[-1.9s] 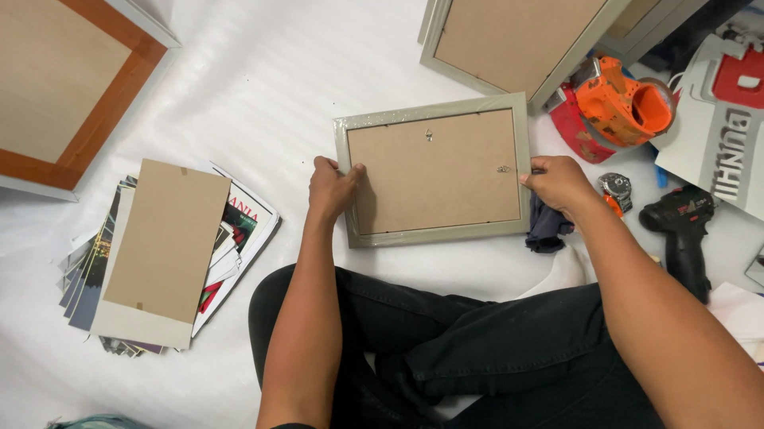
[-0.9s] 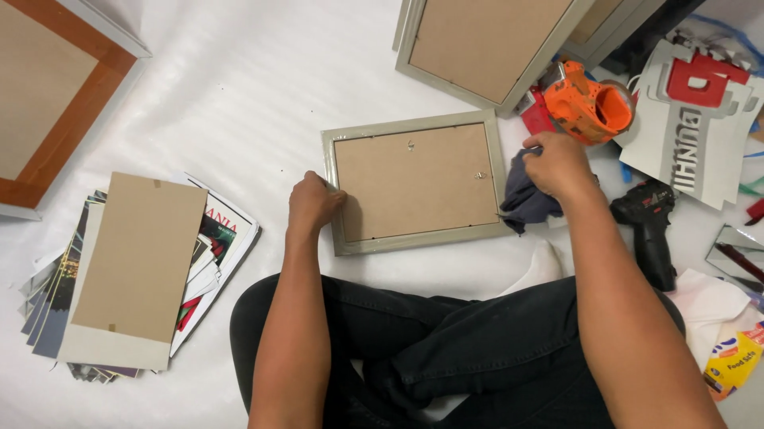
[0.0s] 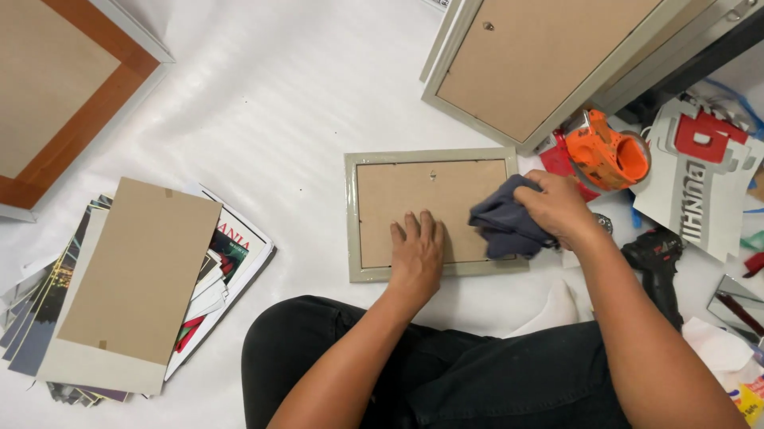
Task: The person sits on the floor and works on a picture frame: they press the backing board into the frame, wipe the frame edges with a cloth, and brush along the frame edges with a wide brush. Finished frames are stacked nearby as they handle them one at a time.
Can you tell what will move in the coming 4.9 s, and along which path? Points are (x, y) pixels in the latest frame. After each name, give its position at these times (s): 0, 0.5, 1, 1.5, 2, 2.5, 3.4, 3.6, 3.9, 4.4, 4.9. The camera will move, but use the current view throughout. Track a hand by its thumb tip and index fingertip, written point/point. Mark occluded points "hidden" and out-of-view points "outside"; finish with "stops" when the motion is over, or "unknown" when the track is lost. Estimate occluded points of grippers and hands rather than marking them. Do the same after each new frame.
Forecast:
dark blue-grey cloth: (510, 219) (439, 177) (445, 178) (498, 184) (522, 183) (470, 206) (437, 211) (451, 223) (465, 230) (517, 180) (516, 186)
left hand: (432, 277)/(436, 222) (430, 255)/(434, 226) (429, 260)/(432, 225) (430, 264)/(433, 225) (449, 271)/(434, 219) (430, 211)/(396, 183) (414, 180)/(428, 206) (424, 184)/(451, 199) (443, 198)/(432, 226) (442, 291)/(461, 241) (436, 279)/(458, 237)
right hand: (517, 196)/(517, 193) (412, 179)/(411, 167) (424, 167)/(418, 162) (516, 169)/(504, 152) (545, 169)/(544, 148) (485, 198)/(491, 169) (453, 230)/(451, 219) (464, 222)/(452, 201) (473, 206)/(462, 191) (516, 187)/(508, 172) (509, 178)/(509, 170)

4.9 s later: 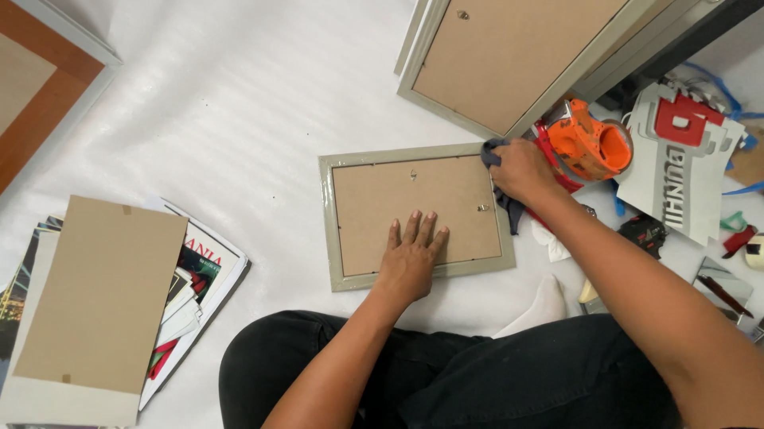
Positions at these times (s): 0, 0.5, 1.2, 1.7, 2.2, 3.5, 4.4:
dark blue-grey cloth: (500, 176) (519, 270) (338, 270) (341, 283) (324, 227) (439, 186) (367, 251)
left hand: (421, 276)/(442, 231) (388, 208)/(375, 183) (305, 181)/(283, 172) (294, 168)/(276, 166) (295, 172)/(276, 170) (341, 210)/(335, 186) (343, 213)/(317, 193)
right hand: (493, 168)/(493, 159) (512, 250)/(514, 243) (349, 286)/(354, 271) (341, 271)/(349, 264) (324, 194)/(335, 194) (448, 160)/(447, 151) (369, 273)/(350, 247)

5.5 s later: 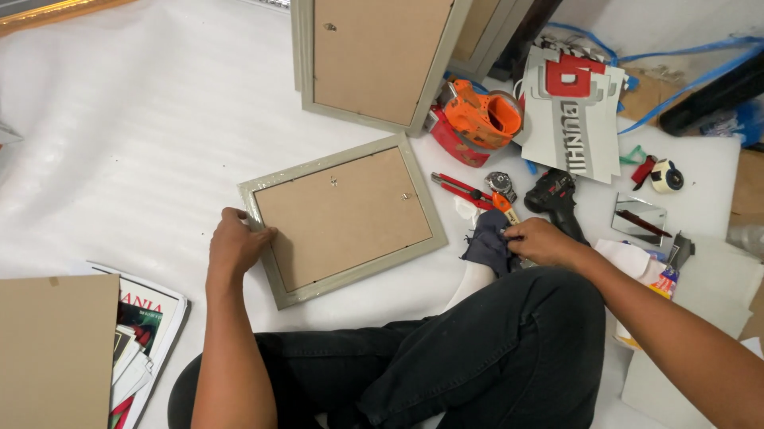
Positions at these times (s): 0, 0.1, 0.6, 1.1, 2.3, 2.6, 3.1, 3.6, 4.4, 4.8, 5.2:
wide brush with orange-tipped handle: (511, 218) (511, 218) (511, 218) (574, 200) (411, 184) (380, 225) (365, 246) (244, 261) (331, 242) (410, 201) (373, 172)
left hand: (272, 232)/(243, 221) (273, 231)/(243, 220) (275, 230)/(244, 220) (277, 238)/(244, 218) (276, 242)/(247, 221) (294, 239)/(260, 197) (371, 264)/(367, 262) (259, 254)/(243, 259) (346, 255)/(336, 245) (408, 220)/(400, 218) (386, 185)/(370, 194)
right hand: (511, 248)/(503, 244) (515, 246)/(508, 246) (518, 237)/(527, 225) (559, 183)/(583, 198) (413, 193)/(406, 184) (380, 219)/(390, 195) (363, 227)/(365, 207) (416, 197)/(425, 190) (433, 206)/(424, 191) (435, 199)/(434, 186) (430, 184)/(430, 170)

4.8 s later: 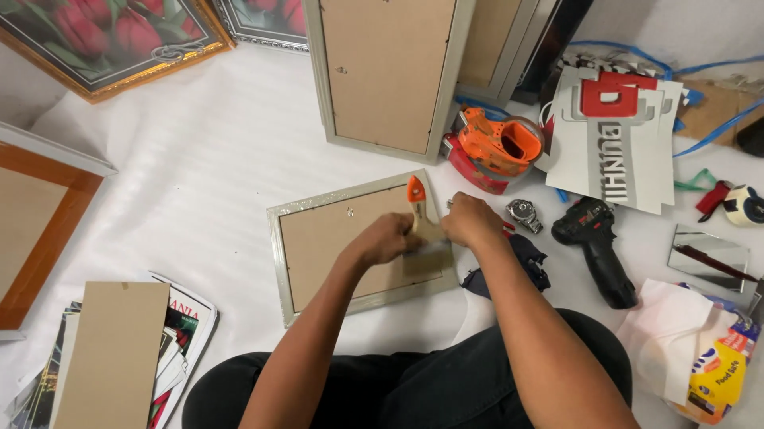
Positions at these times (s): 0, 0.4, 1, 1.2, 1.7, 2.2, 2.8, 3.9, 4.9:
wide brush with orange-tipped handle: (423, 225) (387, 196) (367, 195) (383, 195) (376, 199) (273, 217) (284, 309) (371, 253) (422, 226)
left hand: (419, 245)/(414, 242) (398, 210)/(385, 218) (381, 200)/(372, 201) (397, 201)/(390, 203) (391, 208)/(382, 211) (296, 220)/(282, 216) (286, 321)/(295, 306) (392, 252)/(382, 264) (427, 240)/(417, 239)
right hand: (454, 221)/(458, 207) (446, 207)/(451, 192) (452, 199)/(446, 185) (453, 189)/(447, 179) (449, 191)/(440, 181) (443, 194)/(435, 181) (433, 199)/(423, 187) (419, 195)/(410, 185) (460, 173)/(450, 162)

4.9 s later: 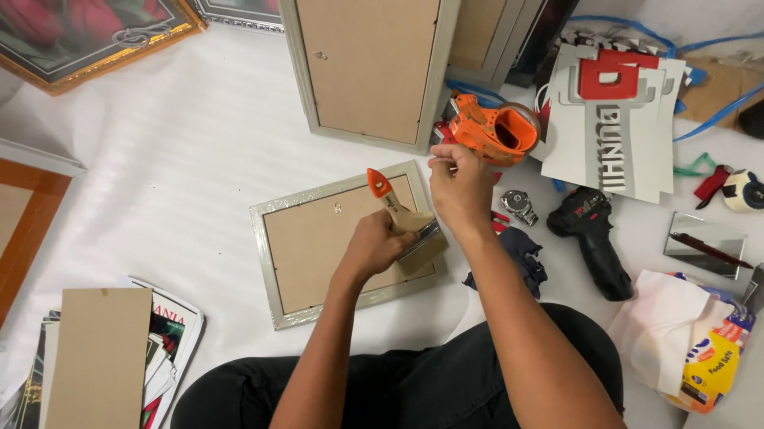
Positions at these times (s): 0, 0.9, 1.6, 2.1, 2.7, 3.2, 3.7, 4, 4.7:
wide brush with orange-tipped handle: (406, 223) (228, 238) (371, 184) (412, 269) (337, 208) (376, 273) (271, 296) (252, 238) (339, 262)
left hand: (411, 238)/(401, 236) (239, 241)/(226, 223) (382, 194)/(373, 204) (397, 272)/(420, 257) (345, 216)/(344, 204) (378, 291)/(377, 279) (272, 304)/(266, 306) (257, 253)/(249, 253) (316, 280)/(297, 245)
right hand: (443, 165)/(433, 153) (466, 137)/(430, 201) (522, 121)/(446, 173) (627, 130)/(492, 172) (599, 128)/(504, 146) (555, 120)/(474, 156) (520, 120)/(460, 159) (493, 126)/(445, 169) (359, 277)/(352, 262)

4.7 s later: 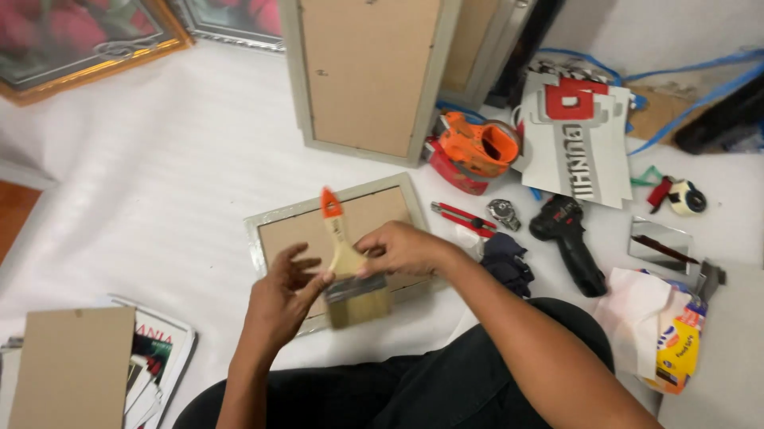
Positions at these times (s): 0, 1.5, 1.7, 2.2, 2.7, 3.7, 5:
wide brush with orange-tipped handle: (347, 262) (450, 163) (424, 176) (432, 183) (433, 188) (417, 181) (441, 196)
left hand: (330, 277)/(306, 247) (266, 256)/(243, 254) (270, 259)/(247, 254) (271, 262)/(249, 255) (274, 261)/(249, 256) (272, 260)/(249, 255) (262, 245)/(242, 239)
right hand: (367, 276)/(356, 264) (444, 177)/(450, 168) (417, 186)/(427, 178) (430, 194)/(434, 180) (429, 190)/(442, 186) (410, 195)/(419, 186) (437, 201)/(436, 181)

